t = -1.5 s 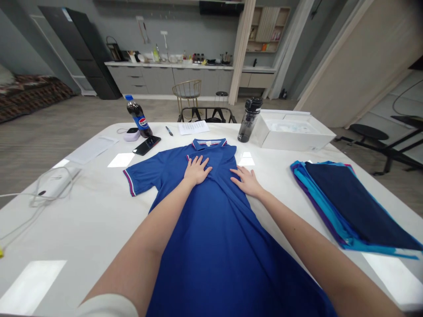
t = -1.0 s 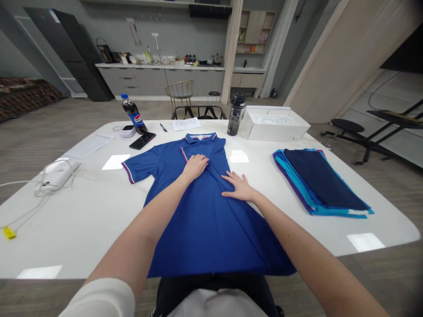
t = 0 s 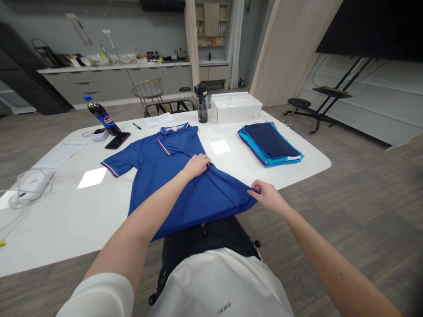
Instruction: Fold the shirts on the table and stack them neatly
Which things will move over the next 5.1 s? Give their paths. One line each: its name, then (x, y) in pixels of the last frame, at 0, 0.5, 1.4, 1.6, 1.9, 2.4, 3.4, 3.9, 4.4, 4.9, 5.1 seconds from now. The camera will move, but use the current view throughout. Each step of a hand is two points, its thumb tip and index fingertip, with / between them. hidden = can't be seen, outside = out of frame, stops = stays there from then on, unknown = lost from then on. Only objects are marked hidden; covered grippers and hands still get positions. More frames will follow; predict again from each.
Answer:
royal blue polo shirt with striped trim: (184, 174) (173, 176) (176, 171) (177, 170) (180, 170) (180, 169) (169, 171) (173, 155) (181, 167) (186, 164) (185, 161)
left hand: (205, 165)/(208, 166) (177, 182)/(183, 183) (173, 160)/(175, 157) (166, 144)/(166, 141) (169, 135)/(165, 136) (162, 134)/(161, 135) (108, 148)/(106, 154) (163, 106)/(166, 113) (161, 136)/(163, 136) (159, 127)/(157, 127) (173, 135)/(172, 131)
right hand: (249, 191)/(252, 192) (195, 242)/(198, 237) (203, 160)/(203, 161) (199, 144)/(200, 144) (197, 129)/(196, 126) (190, 127)/(192, 127) (141, 143)/(140, 142) unknown

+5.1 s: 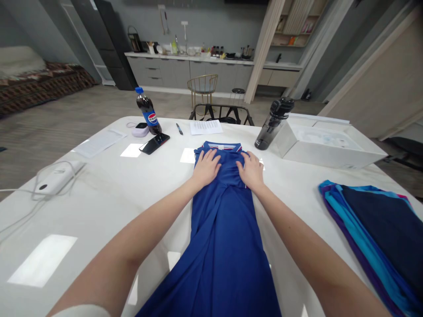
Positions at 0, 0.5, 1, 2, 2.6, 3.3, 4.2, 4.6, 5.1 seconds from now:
royal blue polo shirt with striped trim: (223, 208) (222, 213) (220, 221) (220, 218) (223, 194) (228, 210) (226, 232) stops
left hand: (219, 164)/(219, 156) (219, 175)/(219, 168) (214, 198)/(213, 184) (209, 189)/(207, 178) (211, 164)/(210, 157) (175, 258)/(166, 253) outside (200, 303)/(220, 298) outside
right hand: (238, 163)/(241, 155) (230, 178)/(232, 168) (236, 202)/(237, 187) (235, 197)/(238, 185) (236, 166)/(238, 158) (207, 212)/(195, 208) (240, 229)/(231, 223) (240, 287)/(232, 270) outside

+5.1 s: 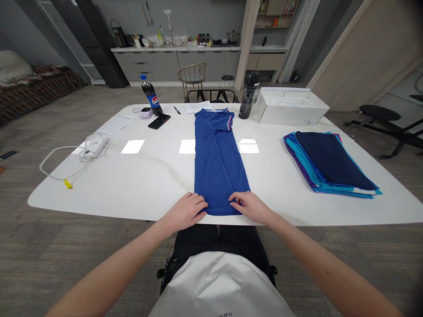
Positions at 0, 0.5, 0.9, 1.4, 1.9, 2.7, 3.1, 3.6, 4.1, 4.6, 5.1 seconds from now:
royal blue polo shirt with striped trim: (217, 152) (217, 156) (217, 157) (217, 156) (218, 156) (217, 142) (217, 135) (215, 135) (216, 133) (216, 132) (216, 147)
left hand: (206, 213)/(207, 209) (192, 213)/(199, 212) (186, 217)/(201, 213) (192, 209)/(205, 209) (192, 208)/(202, 211) (205, 137)/(199, 135) (202, 115)/(200, 115) (203, 116)/(196, 111) (208, 127)/(206, 124) (201, 143)/(195, 134) (197, 167)/(198, 163)
right hand: (231, 203)/(229, 202) (235, 211)/(225, 207) (245, 212)/(233, 211) (258, 208)/(249, 206) (257, 213)/(252, 215) (233, 139)/(237, 140) (238, 117)/(241, 120) (227, 119)/(231, 117) (227, 127)/(231, 124) (230, 143)/(237, 141) (236, 167)/(238, 164)

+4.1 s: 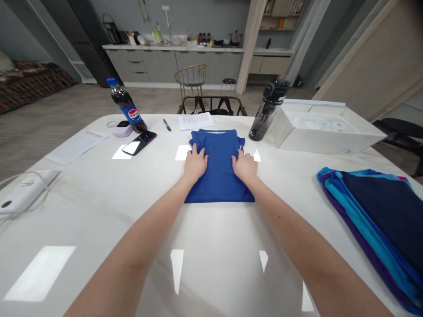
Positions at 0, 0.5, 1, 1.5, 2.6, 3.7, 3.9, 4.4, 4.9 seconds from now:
royal blue polo shirt with striped trim: (218, 163) (219, 168) (219, 201) (221, 248) (220, 240) stops
left hand: (207, 156)/(204, 149) (196, 185)/(188, 171) (187, 240)/(190, 225) (178, 302)/(184, 276) (207, 199)/(202, 184) (214, 220)/(212, 201) (216, 227)/(214, 207) outside/(213, 288) outside/(178, 292)
right hand: (234, 156)/(239, 151) (241, 188)/(250, 182) (253, 239)/(254, 228) (267, 297)/(272, 265) (231, 196)/(236, 183) (234, 220)/(232, 203) (230, 224)/(229, 206) (257, 316)/(252, 279) outside/(273, 310)

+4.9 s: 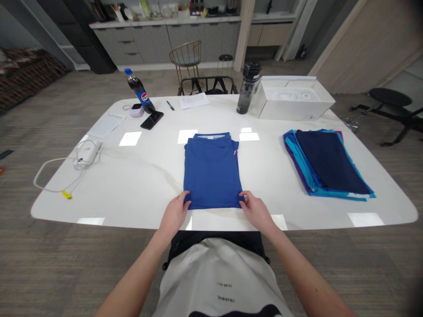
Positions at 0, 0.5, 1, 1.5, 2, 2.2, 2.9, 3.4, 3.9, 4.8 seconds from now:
royal blue polo shirt with striped trim: (211, 170) (214, 179) (214, 181) (294, 177) (324, 154) (313, 162) (321, 159) (231, 155) (122, 157) (123, 159)
stack of folded navy, turquoise and purple shirts: (327, 162) (327, 162) (327, 162) (327, 162) (327, 162) (327, 162) (323, 193) (236, 187) (122, 187) (124, 160)
left hand: (189, 201)/(190, 193) (194, 160)/(188, 150) (203, 151)/(201, 149) (288, 151)/(283, 144) (314, 120)/(302, 110) (316, 154)/(312, 145) unknown
right hand: (242, 202)/(239, 197) (232, 162)/(239, 156) (231, 152)/(233, 151) (360, 164)/(346, 162) (359, 119)/(374, 113) (319, 145)/(320, 139) (349, 169)/(346, 164) (245, 168)/(247, 157) (138, 171)/(142, 155) (198, 164)/(198, 166)

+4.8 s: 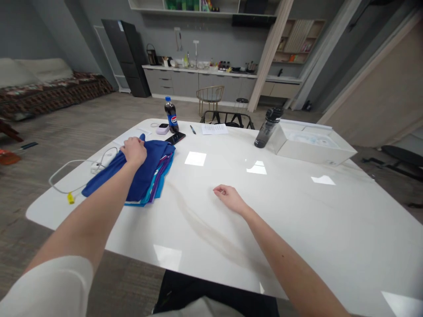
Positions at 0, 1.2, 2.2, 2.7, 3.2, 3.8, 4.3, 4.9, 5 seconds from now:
royal blue polo shirt with striped trim: (138, 172) (229, 208) (246, 211) (236, 217) (234, 212) (237, 214) (230, 208) stops
left hand: (143, 143)/(143, 144) (239, 182)/(231, 169) (240, 159)/(240, 159) (238, 174)/(240, 167) (209, 147)/(208, 146) (214, 148)/(219, 149) (171, 139)/(178, 135) (222, 178)/(219, 170) (221, 180)/(219, 173)
right hand: (215, 192)/(213, 193) (251, 257)/(243, 252) (261, 200)/(259, 198) (247, 205)/(251, 192) (251, 200)/(253, 193) (237, 162)/(235, 159) (236, 161)/(237, 163) (243, 171)/(248, 167) (244, 174)/(248, 175)

